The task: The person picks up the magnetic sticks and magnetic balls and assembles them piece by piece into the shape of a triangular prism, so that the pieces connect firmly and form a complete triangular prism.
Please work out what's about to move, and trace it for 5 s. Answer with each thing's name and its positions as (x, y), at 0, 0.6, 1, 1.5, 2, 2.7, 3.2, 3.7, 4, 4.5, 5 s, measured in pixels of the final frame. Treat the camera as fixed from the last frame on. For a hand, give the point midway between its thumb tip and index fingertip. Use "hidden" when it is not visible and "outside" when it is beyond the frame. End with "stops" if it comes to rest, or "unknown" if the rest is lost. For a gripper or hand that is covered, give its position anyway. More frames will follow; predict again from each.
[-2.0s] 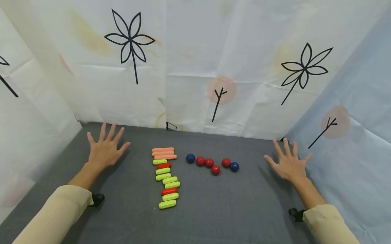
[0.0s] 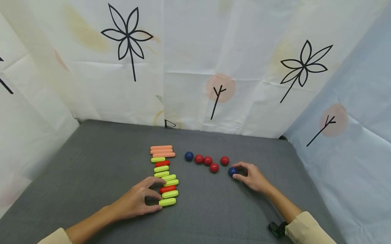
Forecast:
blue magnetic ball: (233, 172) (224, 182) (216, 185) (218, 184) (219, 184) (218, 184) (220, 185) (223, 191) (223, 194) stops
blue magnetic ball: (189, 157) (189, 157) (189, 157) (189, 157) (189, 157) (191, 169) (197, 180) (200, 181) (202, 179) (207, 175) (208, 176)
short yellow magnetic stick: (167, 202) (193, 185) (202, 185) (207, 183) (207, 183) (207, 183) (208, 182) (212, 186) stops
left hand: (161, 207) (187, 190) (196, 188) (195, 178) (188, 155) (190, 170) (196, 181) (200, 182) (194, 179) (170, 194) (167, 199)
right hand: (232, 173) (223, 183) (215, 186) (216, 185) (218, 185) (217, 186) (218, 187) (221, 191) (221, 195) stops

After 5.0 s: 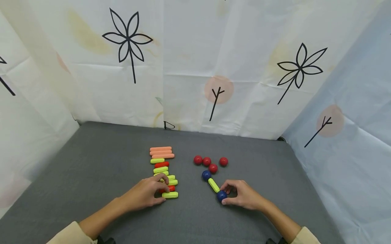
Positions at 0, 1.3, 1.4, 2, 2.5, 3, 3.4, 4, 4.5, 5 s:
short yellow magnetic stick: (170, 195) (208, 196) stops
short red magnetic stick: (169, 189) (169, 189) (169, 189) (167, 190) (172, 190) (197, 184) (202, 182) stops
red magnetic ball: (198, 160) (198, 160) (198, 160) (198, 160) (198, 160) (198, 160) (198, 160) (198, 160) (197, 162) (191, 188)
left hand: (166, 200) (197, 196) (190, 192) (163, 190) (171, 189) (195, 184) (200, 182) (196, 161) (196, 164) (190, 190)

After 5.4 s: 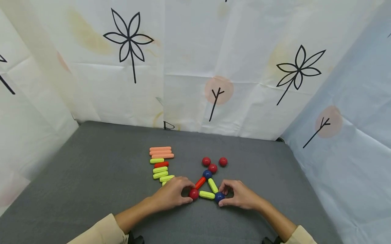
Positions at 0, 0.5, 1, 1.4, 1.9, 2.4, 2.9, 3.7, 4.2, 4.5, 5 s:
short yellow magnetic stick: (169, 184) (169, 184) (169, 184) (169, 184) (169, 184) (169, 184) (170, 185) (199, 171) (208, 167) stops
left hand: (193, 196) (196, 194) (195, 190) (196, 190) (196, 190) (178, 181) (171, 185) (199, 170) (209, 166) (201, 166) (166, 169)
right hand: (218, 200) (210, 181) (204, 176) (204, 176) (211, 189) (213, 194) stops

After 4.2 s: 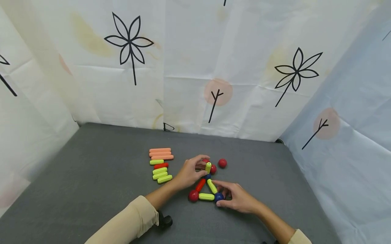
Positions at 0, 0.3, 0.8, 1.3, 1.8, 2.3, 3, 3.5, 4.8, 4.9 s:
short yellow magnetic stick: (165, 179) (165, 179) (165, 179) (166, 179) (186, 181) (198, 190) stops
red magnetic ball: (222, 163) (222, 163) (222, 163) (222, 163) (222, 163) (222, 163) (222, 163) (222, 163) (211, 161) (211, 161)
left hand: (209, 166) (201, 167) (165, 170) (166, 180) (184, 180) (198, 193) (195, 196) stops
right hand: (212, 194) (213, 194) (213, 194) (212, 194) (212, 194) (212, 193) (215, 184) (222, 163) (210, 162) (210, 163)

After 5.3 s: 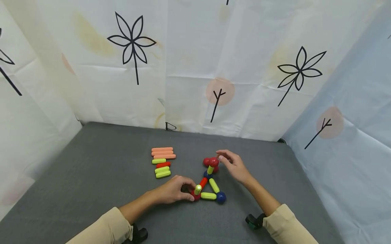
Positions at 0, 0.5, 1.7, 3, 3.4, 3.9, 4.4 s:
red magnetic ball: (216, 169) (216, 169) (199, 185) stops
long orange magnetic stick: (164, 156) (164, 156) (164, 156) (164, 156) (164, 156) (159, 157) (156, 157)
left hand: (195, 197) (195, 198) (195, 197) (188, 187) (165, 158) (151, 159) (149, 159)
right hand: (217, 157) (214, 169) (199, 186) (216, 195) stops

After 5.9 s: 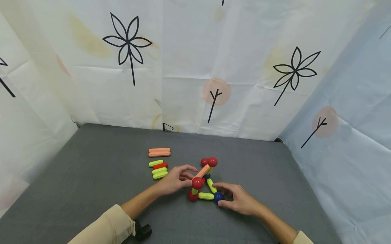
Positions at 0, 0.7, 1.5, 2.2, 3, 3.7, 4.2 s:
short yellow magnetic stick: (160, 176) (160, 176) (160, 176) (160, 176) (165, 176) (198, 168) (204, 173)
left hand: (195, 178) (197, 184) (197, 183) (164, 164) (164, 178) (193, 165) (200, 170)

